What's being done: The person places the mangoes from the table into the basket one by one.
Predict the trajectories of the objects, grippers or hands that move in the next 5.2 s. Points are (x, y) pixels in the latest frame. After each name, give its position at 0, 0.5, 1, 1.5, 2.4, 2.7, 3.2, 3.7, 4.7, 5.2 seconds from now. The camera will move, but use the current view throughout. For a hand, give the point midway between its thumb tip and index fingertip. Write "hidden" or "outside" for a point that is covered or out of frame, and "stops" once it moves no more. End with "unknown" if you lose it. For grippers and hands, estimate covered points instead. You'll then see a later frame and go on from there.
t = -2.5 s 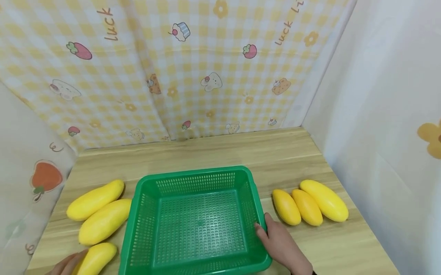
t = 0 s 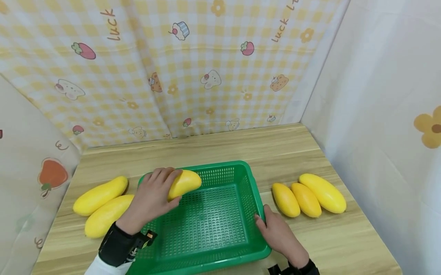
yellow mango: (176, 185) (181, 191) (180, 195) (178, 197) stops
left hand: (176, 186) (182, 193) (183, 197) (182, 199) (184, 203) (184, 203) (183, 201) (174, 196) (140, 187) (118, 195)

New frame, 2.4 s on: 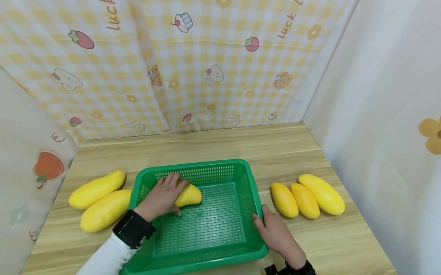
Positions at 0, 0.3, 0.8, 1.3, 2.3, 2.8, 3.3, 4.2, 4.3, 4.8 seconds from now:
left hand: (182, 200) (182, 200) (181, 199) (173, 193) (138, 183) (115, 190) (108, 202) (112, 207) (112, 207) (102, 203)

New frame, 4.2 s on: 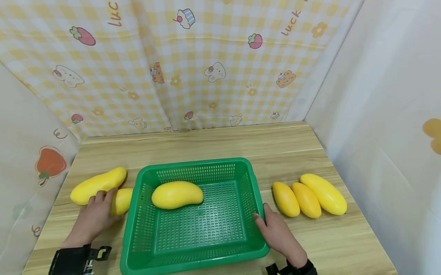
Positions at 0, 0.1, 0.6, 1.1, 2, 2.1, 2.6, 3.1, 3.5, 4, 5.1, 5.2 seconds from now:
yellow mango: (109, 205) (109, 205) (106, 201) (104, 191) (135, 184) (140, 183) (153, 184) (164, 189) (170, 195) (175, 202) (175, 214) (176, 214)
left hand: (114, 204) (113, 204) (104, 200) (102, 192) (136, 182) (139, 182) (153, 184) (165, 188) (171, 196) (176, 204) (178, 217) (178, 218)

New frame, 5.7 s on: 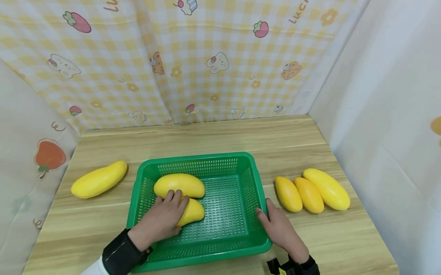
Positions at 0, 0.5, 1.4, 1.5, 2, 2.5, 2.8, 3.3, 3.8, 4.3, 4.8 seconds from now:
left hand: (181, 217) (183, 216) (179, 217) (176, 214) (146, 195) (112, 186) (107, 183) (100, 179) (98, 179) (98, 178) (100, 182)

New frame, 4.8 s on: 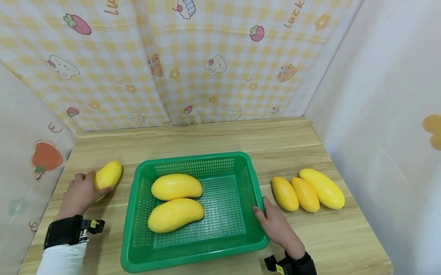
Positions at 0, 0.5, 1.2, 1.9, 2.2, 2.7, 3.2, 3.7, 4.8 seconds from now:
long yellow mango: (102, 182) (101, 186) (100, 177) (111, 176) (123, 180) (150, 192) (168, 208) (176, 222) (170, 238)
left hand: (97, 183) (96, 189) (95, 180) (105, 179) (116, 181) (146, 192) (165, 209) (174, 223) (172, 238)

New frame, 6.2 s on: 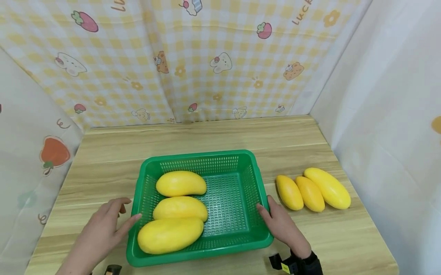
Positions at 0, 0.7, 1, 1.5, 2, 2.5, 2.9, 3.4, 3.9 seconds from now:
small orange-yellow mango: (289, 192) (289, 192) (289, 192) (289, 192) (289, 192) (288, 191) (287, 190) (285, 192) (281, 173)
left hand: (134, 211) (138, 222) stops
right hand: (255, 203) (255, 204) (255, 205) (274, 197) (292, 187) (285, 190) (284, 191) (282, 191) (278, 174)

